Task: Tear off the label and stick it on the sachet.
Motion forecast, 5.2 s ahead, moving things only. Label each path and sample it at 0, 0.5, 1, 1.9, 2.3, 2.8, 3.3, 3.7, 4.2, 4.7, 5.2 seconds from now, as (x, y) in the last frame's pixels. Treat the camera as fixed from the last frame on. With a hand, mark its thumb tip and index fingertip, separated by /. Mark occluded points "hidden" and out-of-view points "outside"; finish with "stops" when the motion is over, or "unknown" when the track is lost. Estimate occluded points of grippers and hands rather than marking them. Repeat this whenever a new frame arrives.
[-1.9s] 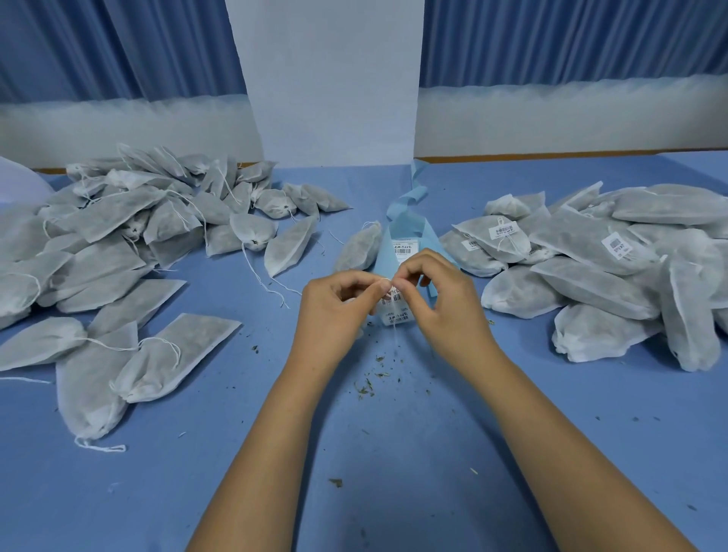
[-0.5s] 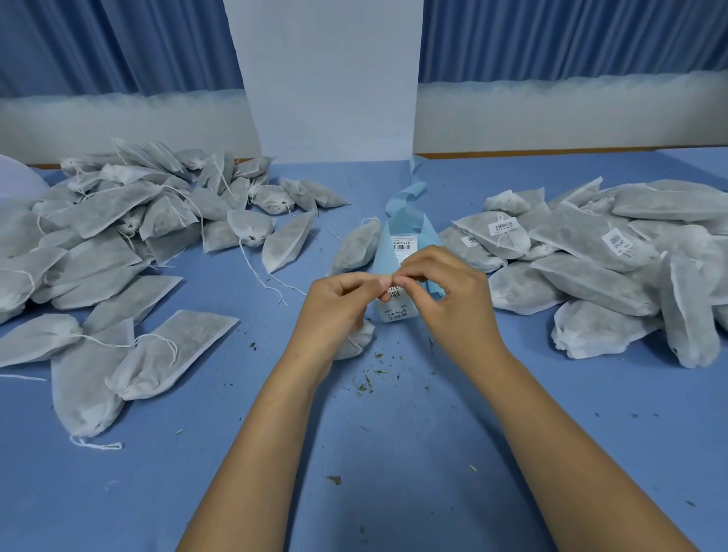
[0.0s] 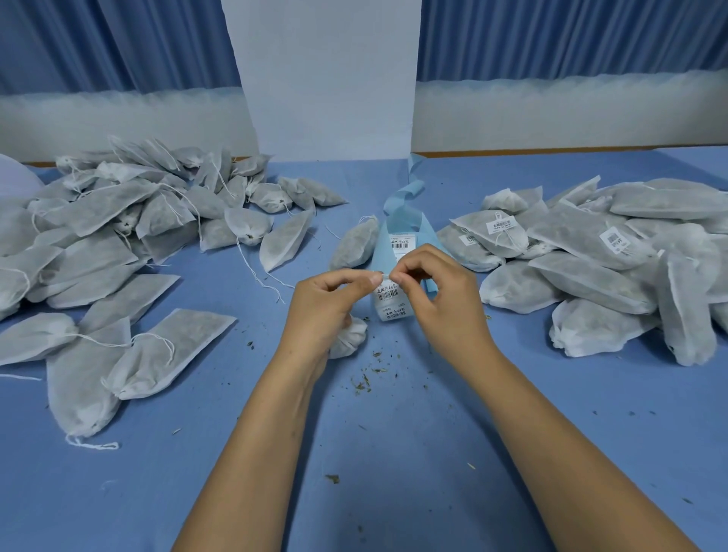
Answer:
white drawstring sachet: (347, 337) (346, 338) (351, 341) (346, 342) (340, 340) (329, 302) (353, 276) (363, 251) (378, 270) (316, 245) (364, 249)
white barcode label: (392, 306) (392, 306) (392, 306) (392, 306) (392, 306) (389, 302) (387, 298) (385, 296) (389, 299) (339, 252) (397, 270)
white barcode label: hidden hidden hidden hidden hidden hidden hidden hidden hidden (394, 303) (408, 323)
left hand: (378, 275)/(379, 277) (377, 280)/(386, 281) (388, 288)/(395, 290) (382, 280)/(394, 281) (374, 311)/(380, 304) (305, 252)/(338, 243) (359, 265)/(317, 239) (355, 278)/(369, 279) (381, 296)/(387, 292) (321, 253)/(330, 249) (366, 262)/(376, 259)
right hand: (396, 272)/(397, 281) (387, 277)/(384, 281) (388, 282)/(388, 287) (411, 261)/(411, 261) (476, 235)/(470, 238) (347, 315)/(349, 313) (361, 304)/(365, 292) (390, 307)/(389, 300) (393, 298)/(385, 294) (406, 278)/(419, 288) (415, 266)/(413, 279)

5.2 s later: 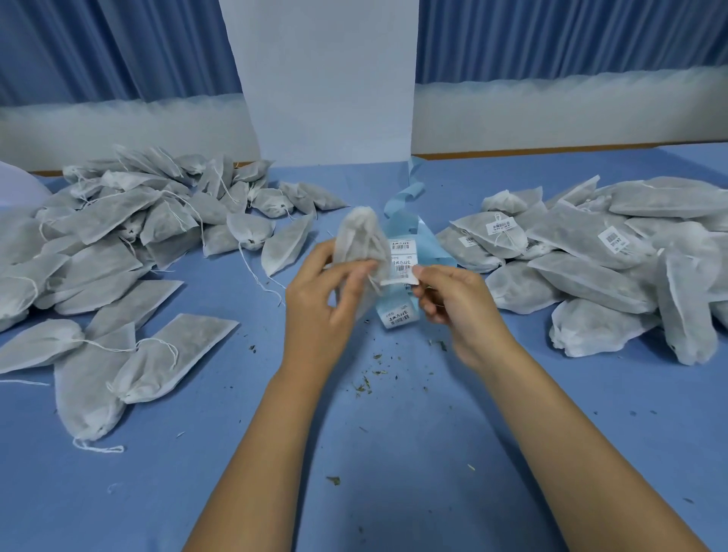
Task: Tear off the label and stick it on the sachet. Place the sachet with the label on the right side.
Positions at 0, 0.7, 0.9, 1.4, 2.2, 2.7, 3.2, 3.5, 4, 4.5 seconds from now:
white drawstring sachet: (361, 253) (356, 279) (353, 281) (374, 277) (380, 293) (377, 270) (536, 161) (549, 186) stops
white drawstring sachet: (357, 243) (357, 243) (357, 243) (357, 243) (357, 243) (357, 243) (357, 243) (357, 243) (346, 232) (352, 220)
white barcode label: (395, 273) (429, 271) (414, 291) (380, 282) (380, 290) (370, 265) (533, 147) hidden hidden hidden
left hand: (364, 265)/(374, 263) (353, 266)/(361, 272) (357, 274)/(357, 271) (393, 299)/(385, 256) (383, 282)/(375, 245) (365, 263)/(343, 227) (371, 273)/(369, 239) (331, 281)/(313, 251) (324, 265)/(324, 265) (296, 247)/(311, 239)
right hand: (413, 269)/(411, 282) (449, 244)/(443, 270) (439, 256)/(431, 292) (382, 282)/(393, 294) (387, 279)/(395, 271) (383, 281)/(385, 279) (460, 257)/(457, 247) (428, 270)/(424, 263) (412, 275)/(406, 267) (403, 273)/(397, 272)

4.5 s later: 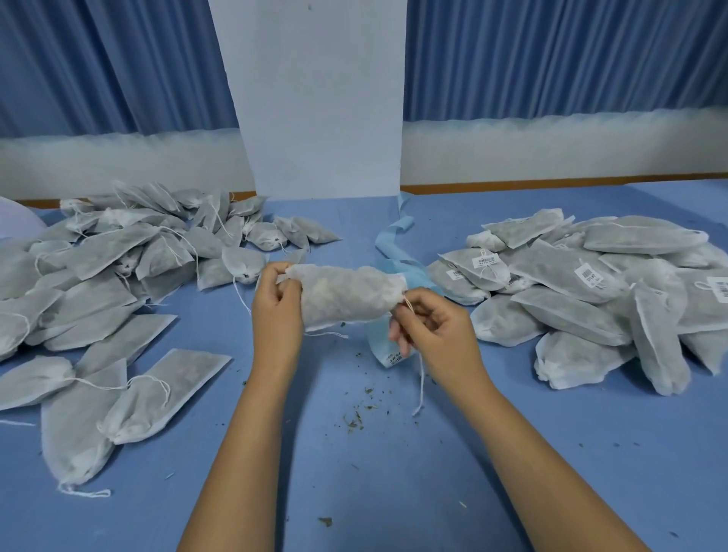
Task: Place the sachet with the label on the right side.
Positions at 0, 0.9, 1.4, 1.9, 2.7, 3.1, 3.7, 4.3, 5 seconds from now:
white drawstring sachet: (345, 295) (321, 353) (330, 339) (335, 352) (347, 358) (345, 360) (336, 349) (328, 330) (328, 294)
left hand: (290, 284)/(305, 277) (364, 312)/(361, 319) (376, 318)/(382, 316) (381, 312)/(384, 315) (377, 307)/(384, 315) (381, 301)/(388, 316) (373, 319)/(373, 323) (313, 270)/(341, 274) (334, 280)/(291, 241)
right hand: (393, 309)/(386, 310) (421, 288)/(412, 293) (382, 318)/(376, 323) (395, 305)/(393, 312) (383, 313)/(393, 315) (386, 312)/(389, 315) (435, 291)/(427, 294) (353, 335)/(352, 338) (382, 322)/(395, 298)

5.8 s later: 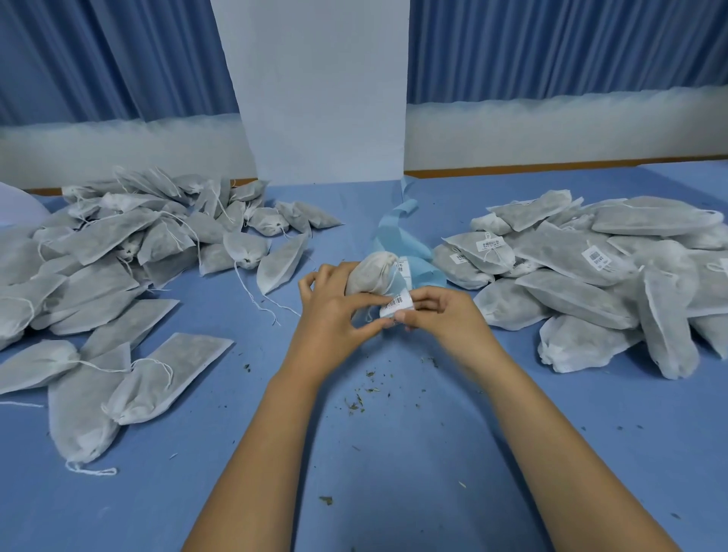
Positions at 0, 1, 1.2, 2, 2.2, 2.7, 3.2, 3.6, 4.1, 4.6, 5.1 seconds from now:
white drawstring sachet: (373, 277) (311, 253) (348, 261) (379, 296) (386, 302) (389, 302) (388, 305) (381, 295) (422, 240) (554, 269) (591, 271)
white barcode label: (396, 304) (347, 262) (384, 280) (392, 292) (393, 295) (398, 293) (391, 297) (381, 289) (428, 227) (557, 262) (608, 272)
left hand: (397, 320)/(393, 302) (333, 264)/(342, 263) (370, 281)/(374, 277) (388, 306)/(393, 259) (405, 316)/(404, 264) (391, 294)/(401, 264) (394, 294)/(400, 260) (389, 292)/(384, 251) (373, 274)/(352, 222) (331, 290)/(320, 250) (316, 293)/(300, 268)
right hand: (395, 316)/(394, 306) (425, 307)/(438, 298) (420, 277)/(419, 301) (396, 286)/(406, 300) (395, 291)/(405, 305) (388, 294)/(412, 314) (401, 289)/(404, 292) (391, 295)/(400, 274) (409, 275)/(421, 261) (503, 268)/(482, 257) (489, 273)/(490, 264)

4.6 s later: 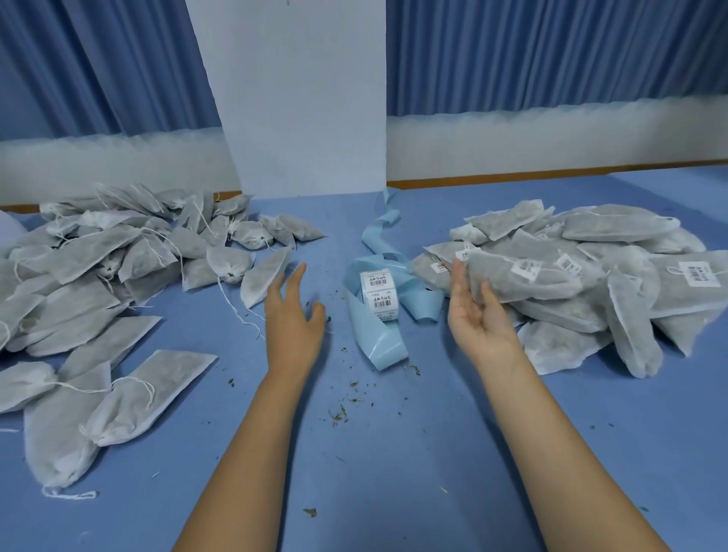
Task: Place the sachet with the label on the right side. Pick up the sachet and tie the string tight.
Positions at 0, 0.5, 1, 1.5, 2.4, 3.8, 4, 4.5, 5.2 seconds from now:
white drawstring sachet: (523, 277) (557, 278) stops
white drawstring sachet: (263, 277) (263, 277) (279, 272) (352, 291) (355, 306) (338, 319) (344, 317) (329, 313) (340, 319)
white barcode label: (526, 270) (573, 278) stops
left hand: (313, 302)/(302, 263) (299, 305)/(284, 281) (268, 282)/(267, 280) (355, 283)/(361, 268) (379, 293)/(384, 291) (373, 318)/(377, 311) (380, 317)/(382, 314) (359, 287)/(360, 288) (372, 298)/(376, 302)
right hand: (478, 276)/(459, 266) (466, 281)/(466, 273) (418, 276)/(409, 285) (362, 313)/(381, 294) (407, 280)/(404, 286) (382, 303)/(379, 303) (395, 291)/(396, 292) (366, 315)/(365, 315) (376, 300)/(379, 302)

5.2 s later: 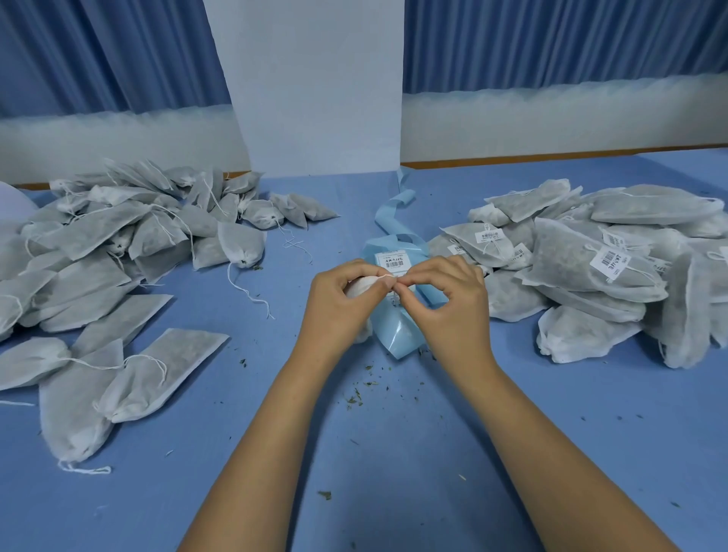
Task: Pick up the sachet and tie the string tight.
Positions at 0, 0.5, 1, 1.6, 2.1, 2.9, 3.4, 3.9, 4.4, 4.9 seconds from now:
white drawstring sachet: (363, 298) (342, 328) (336, 300) (303, 255) (369, 261) (369, 271) (369, 275) (297, 268) (378, 268) (380, 271)
label roll with blue backing strip: (394, 267) (394, 267) (394, 267) (394, 267) (394, 312) (390, 315) (383, 316) (398, 297) (393, 322) (393, 322)
white barcode label: hidden hidden hidden hidden (392, 301) (388, 308) (378, 308) (303, 246) (392, 283) (394, 287)
left hand: (390, 279)/(394, 283) (360, 318)/(356, 310) (317, 264)/(337, 257) (306, 262)/(307, 255) (366, 275)/(391, 274) (377, 296)/(379, 289) (375, 295)/(373, 290) (285, 248)/(295, 250) (378, 280)/(376, 281) (379, 282)/(378, 282)
right hand: (394, 281)/(398, 283) (451, 261)/(448, 262) (357, 315)/(358, 317) (405, 357)/(405, 340) (393, 299)/(389, 289) (395, 296)/(401, 292) (390, 307)/(395, 284) (423, 282)/(438, 288) (403, 267)/(392, 293) (401, 271)/(391, 296)

